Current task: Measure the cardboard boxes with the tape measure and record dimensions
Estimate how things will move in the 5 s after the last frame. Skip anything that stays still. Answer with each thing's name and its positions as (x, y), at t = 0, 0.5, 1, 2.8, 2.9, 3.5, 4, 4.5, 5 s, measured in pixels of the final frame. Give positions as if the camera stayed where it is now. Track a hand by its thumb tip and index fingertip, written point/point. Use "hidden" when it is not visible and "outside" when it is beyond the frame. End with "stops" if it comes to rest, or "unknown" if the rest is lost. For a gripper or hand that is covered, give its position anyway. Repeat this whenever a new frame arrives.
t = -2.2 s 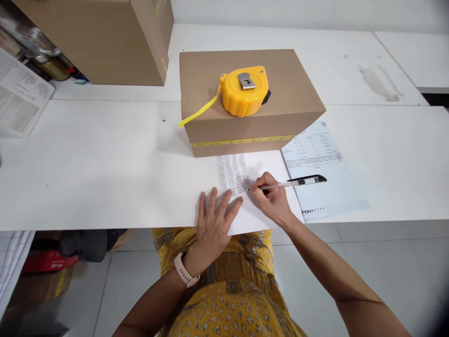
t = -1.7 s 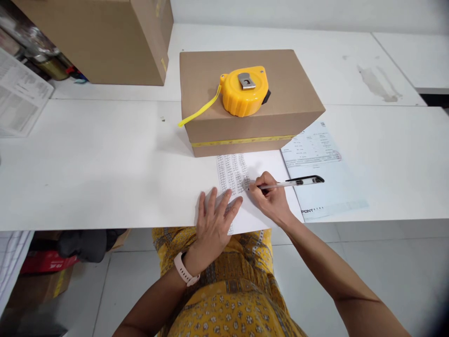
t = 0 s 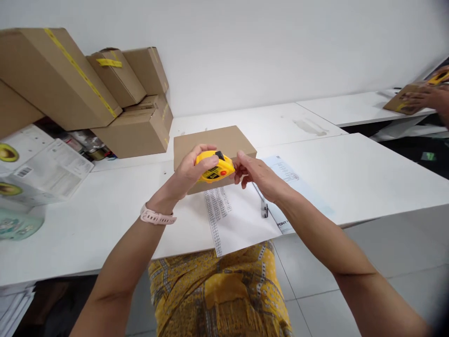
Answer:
yellow tape measure: (215, 167) (156, 151) (156, 149) (229, 202) (233, 204) (235, 206) (172, 207) (158, 169) (214, 213)
cardboard box with yellow tape stripe: (214, 155) (214, 155) (214, 155) (214, 155) (214, 155) (214, 155) (214, 155) (211, 149) (210, 146)
left hand: (219, 156)/(217, 150) (162, 145)/(158, 146) (161, 142)/(158, 143) (217, 178)/(229, 189) (223, 182)/(233, 192) (230, 184)/(236, 192) (178, 202)/(170, 190) (152, 157)/(155, 156) (222, 205)/(218, 200)
right hand: (233, 151)/(231, 173) (252, 127)/(255, 133) (237, 137)/(241, 141) (209, 129)/(211, 133) (212, 130)/(213, 133) (225, 137)/(222, 140) (249, 126)/(247, 133) (235, 118)/(240, 125) (232, 117)/(223, 112)

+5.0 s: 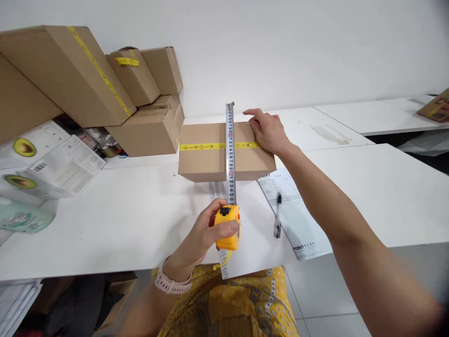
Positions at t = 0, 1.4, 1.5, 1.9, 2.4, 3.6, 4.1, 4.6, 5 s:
yellow tape measure: (227, 227) (241, 259) (240, 259) (240, 259) (239, 258) (201, 153) stops
cardboard box with yellow tape stripe: (225, 152) (227, 154) (227, 159) (216, 170) (216, 162) stops
black and clear pen: (278, 215) (278, 215) (278, 215) (278, 215) (278, 215) (279, 215) (281, 241) (269, 228) (276, 229)
left hand: (241, 224)/(234, 214) (254, 284)/(243, 245) (254, 283)/(243, 246) (253, 281)/(242, 246) (255, 286)/(243, 246) (209, 157)/(199, 140) (246, 274)/(244, 247) (244, 263)/(245, 242) (241, 259)/(244, 241)
right hand: (251, 121)/(241, 115) (246, 132)/(245, 129) (249, 136)/(247, 131) (243, 171)/(241, 163) (259, 120)/(254, 117) (276, 205)/(272, 197) (266, 218)/(257, 228) (238, 225)/(243, 223) (243, 223)/(251, 231)

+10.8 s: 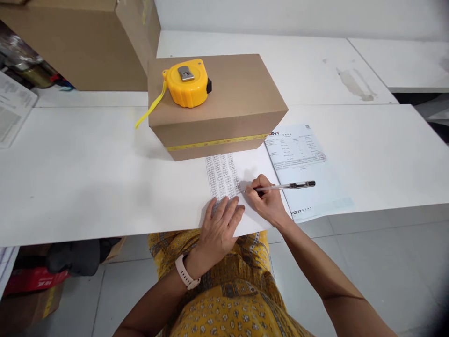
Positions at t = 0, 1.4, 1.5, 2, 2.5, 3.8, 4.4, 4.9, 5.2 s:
yellow tape measure: (187, 83) (189, 82) (186, 74) (220, 98) (98, 89) (143, 141) (233, 166) (244, 170) (163, 183)
black and clear pen: (281, 187) (288, 176) stops
left hand: (243, 226)/(243, 207) (205, 98)/(182, 55) (209, 83)/(183, 54) (245, 49)/(230, 75) (95, 57)/(109, 82) (152, 141)/(166, 127) (254, 136)/(250, 154) (273, 142)/(263, 157) (174, 180)/(156, 155)
right hand: (246, 188)/(256, 193) (288, 156)/(280, 144) (299, 152)/(294, 139) (253, 47)/(253, 114) (278, 72)/(281, 88) (282, 28)/(282, 57) (215, 44)/(226, 57) (210, 46)/(225, 50) outside/(281, 35)

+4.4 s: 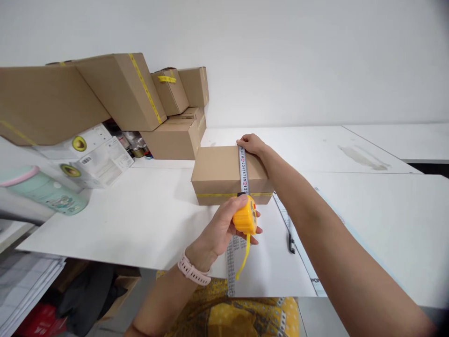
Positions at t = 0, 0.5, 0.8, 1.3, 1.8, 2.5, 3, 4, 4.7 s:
yellow tape measure: (245, 215) (254, 220) (194, 218) (186, 183) (236, 261) (263, 269) (262, 269) (234, 319) hidden
cardboard box with yellow tape stripe: (231, 175) (231, 175) (231, 175) (243, 166) (243, 168) (243, 169) (243, 169) (242, 174) (242, 174)
left hand: (248, 194)/(252, 205) (259, 198)/(261, 209) (203, 214)/(195, 199) (188, 177)/(187, 171) (240, 252)/(241, 236) (273, 267)/(264, 248) (270, 273)/(263, 249) outside/(248, 302) unknown
right hand: (236, 143)/(243, 147) (234, 142)/(242, 144) (281, 129)/(274, 139) (276, 146)/(280, 146) (275, 143)/(266, 143) (272, 145)/(257, 141) (273, 145)/(258, 141) (366, 204)/(331, 183) (265, 254)/(257, 248)

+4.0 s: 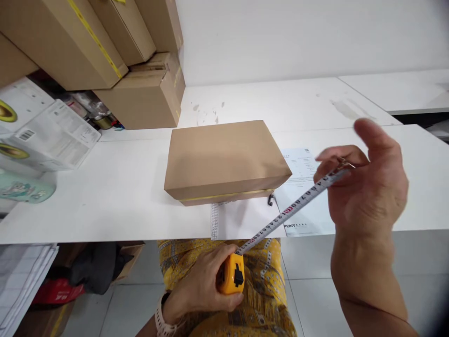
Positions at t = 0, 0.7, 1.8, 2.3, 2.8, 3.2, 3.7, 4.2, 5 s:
yellow tape measure: (231, 274) hidden (223, 131) (219, 133) stops
black and clear pen: (271, 198) (271, 198) (271, 198) (281, 186) (245, 207) (241, 206) (242, 201) (243, 206) (245, 205)
right hand: (375, 149)/(336, 131) (257, 213)/(249, 209) (261, 205)/(256, 199) (281, 193)/(275, 187) (270, 203)/(260, 217) (247, 195)/(240, 204) (227, 203)/(232, 206) (228, 205)/(234, 212) (229, 205)/(235, 212)

